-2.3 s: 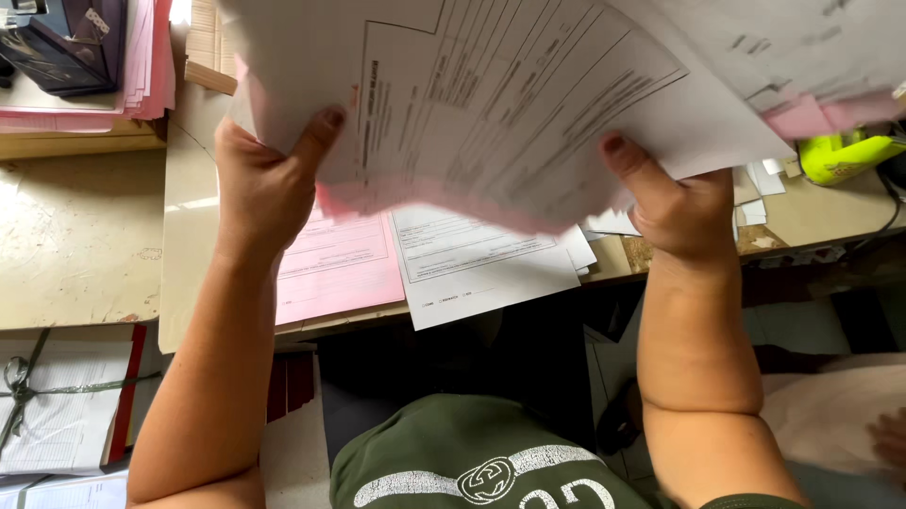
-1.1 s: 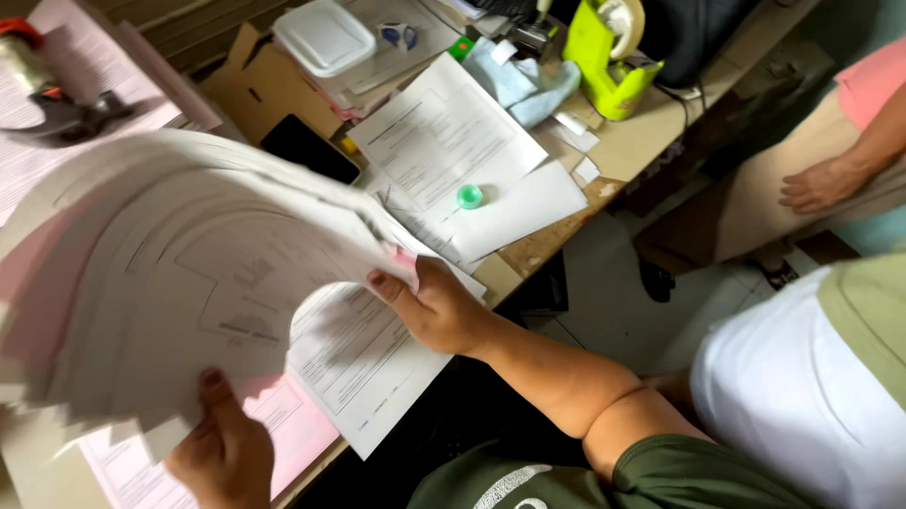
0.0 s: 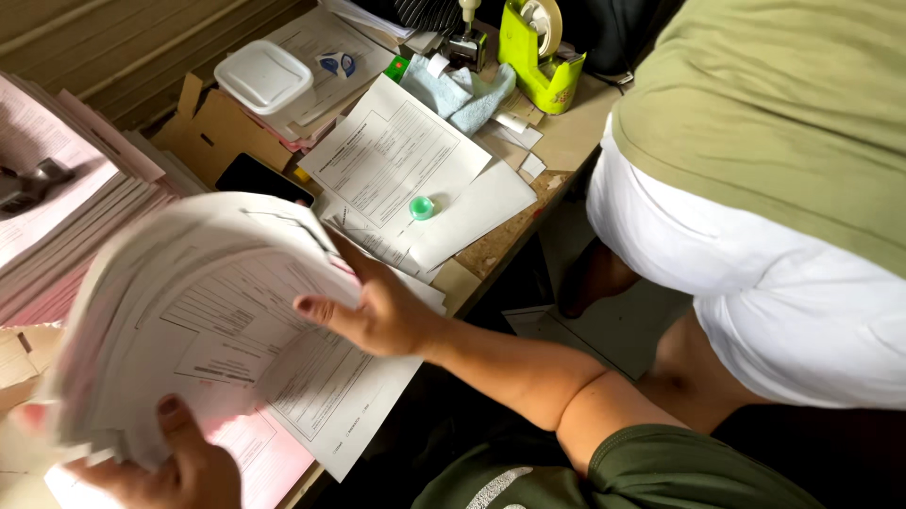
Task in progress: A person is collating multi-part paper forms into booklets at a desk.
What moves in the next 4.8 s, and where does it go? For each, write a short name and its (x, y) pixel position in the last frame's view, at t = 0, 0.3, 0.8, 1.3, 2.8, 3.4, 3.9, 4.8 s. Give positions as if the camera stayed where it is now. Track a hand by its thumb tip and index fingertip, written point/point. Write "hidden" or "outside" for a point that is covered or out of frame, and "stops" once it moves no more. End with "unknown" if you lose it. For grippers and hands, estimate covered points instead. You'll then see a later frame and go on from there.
stack of white and pink forms: (191, 318) (179, 320) (186, 279) (178, 313) (233, 329) (212, 292) (225, 318) (219, 316)
left hand: (172, 402)/(69, 414) (203, 390)/(182, 382) (161, 393)/(137, 383) (212, 390)/(177, 376) (267, 382)/(250, 361) (170, 421)/(138, 403) (213, 423)/(174, 391) (274, 373)/(240, 348)
right hand: (297, 302)/(286, 221) (304, 338)/(264, 284) (323, 271)/(300, 233) (306, 337)/(267, 302) (322, 370)/(287, 345) (327, 289)/(306, 276) (316, 336)/(284, 300) (297, 360)/(255, 311)

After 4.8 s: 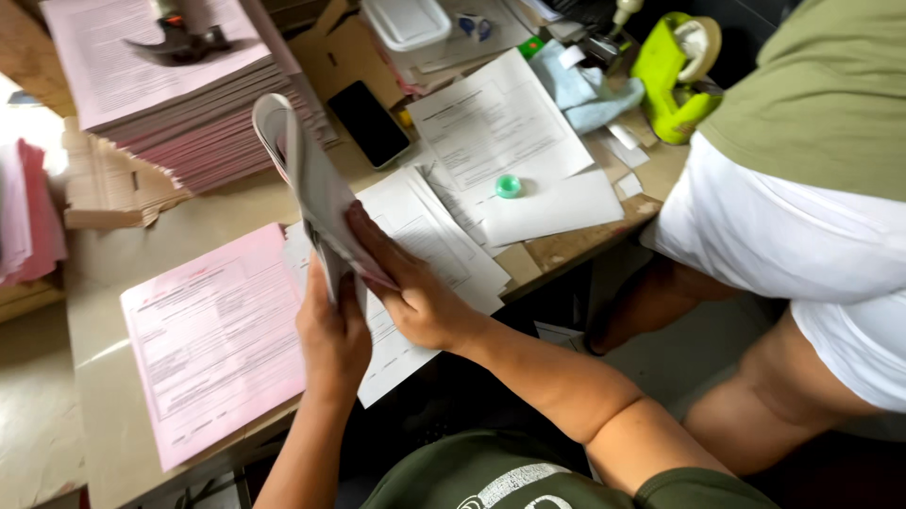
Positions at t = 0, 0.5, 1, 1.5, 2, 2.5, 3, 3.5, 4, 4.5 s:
stack of white and pink forms: (319, 205) (330, 192) (305, 211) (325, 193) (311, 218) (333, 203) (329, 224) (340, 216) (358, 259) (323, 210)
left hand: (340, 276)/(321, 242) (298, 281)/(286, 250) (324, 289)/(316, 257) (294, 277)/(279, 254) (316, 276)/(288, 245) (290, 278)/(285, 275) (332, 287)/(302, 240) (298, 277)/(277, 239) (290, 287)/(253, 243) (256, 225)/(202, 192)
right hand: (370, 269)/(355, 210) (427, 216)/(413, 184) (363, 282)/(356, 222) (422, 221)/(416, 192) (373, 276)/(369, 214) (412, 232)/(400, 195) (377, 280)/(372, 215) (416, 223)/(415, 195) (427, 235)/(413, 184) (389, 183)/(384, 166)

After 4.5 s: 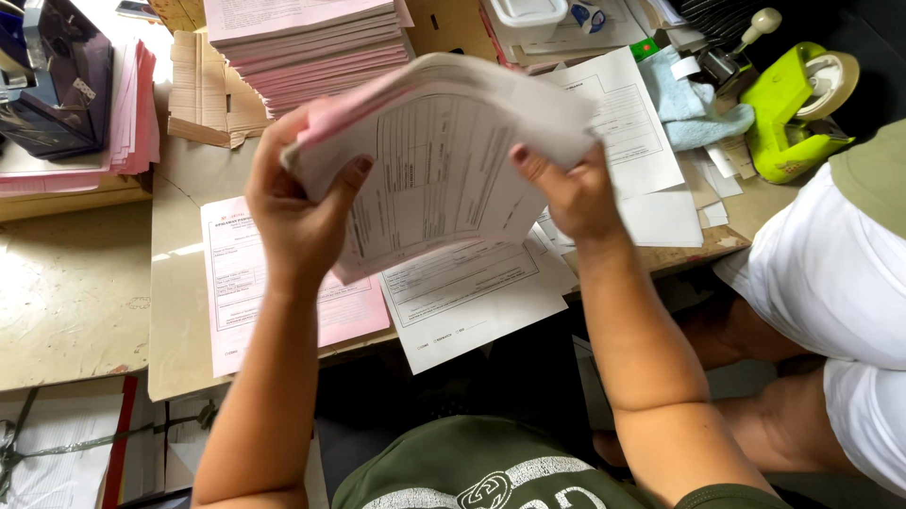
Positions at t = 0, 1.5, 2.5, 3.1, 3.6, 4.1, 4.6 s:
stack of white and pink forms: (436, 163) (450, 191) (463, 175) (446, 181) (465, 184) (444, 159) (474, 197)
left hand: (373, 162)/(334, 118) (364, 248)/(360, 212) (371, 262)/(369, 216) (371, 241)/(323, 192) (369, 255)/(374, 239) (365, 217)/(319, 165) (395, 249)/(397, 193)
right hand: (504, 150)/(502, 133) (513, 211)/(497, 185) (521, 224)/(510, 191) (504, 208)/(498, 175) (530, 208)/(509, 195) (512, 192)/(515, 147) (529, 217)/(516, 176)

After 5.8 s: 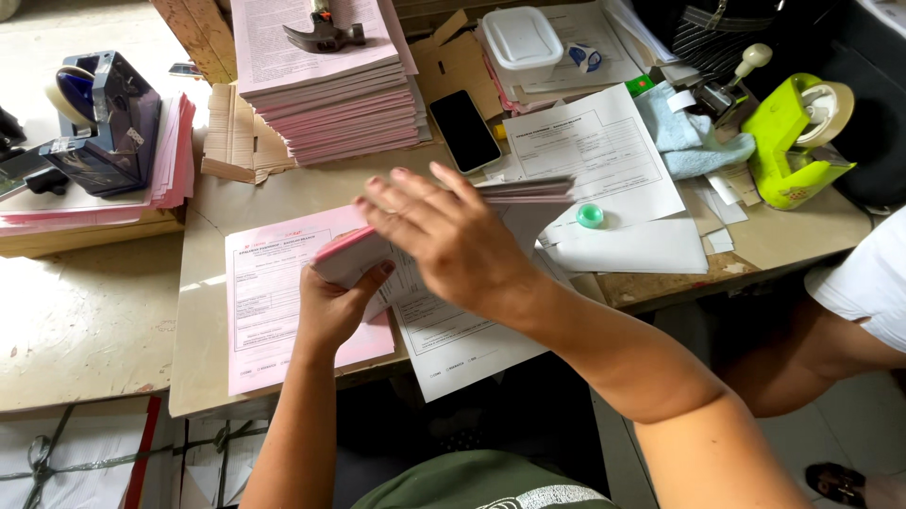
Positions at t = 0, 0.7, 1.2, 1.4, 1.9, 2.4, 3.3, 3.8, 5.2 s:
stack of white and pink forms: (446, 233) (424, 180) (434, 181) (452, 197) (445, 203) (451, 220) (461, 182) (451, 198) (446, 210)
left hand: (387, 267)/(379, 241) (353, 239)/(313, 193) (421, 247)/(405, 200) (383, 261)/(388, 236) (381, 219)/(328, 172) (390, 250)/(380, 209) (394, 243)/(388, 201) (396, 220)/(341, 168) (406, 266)/(404, 255)
right hand: (414, 224)/(357, 202) (482, 145)/(476, 149) (449, 240)/(432, 232) (489, 229)/(470, 221) (492, 206)/(497, 165) (499, 224)/(489, 196) (506, 190)/(488, 190) (501, 201)/(496, 163) (418, 232)/(398, 153)

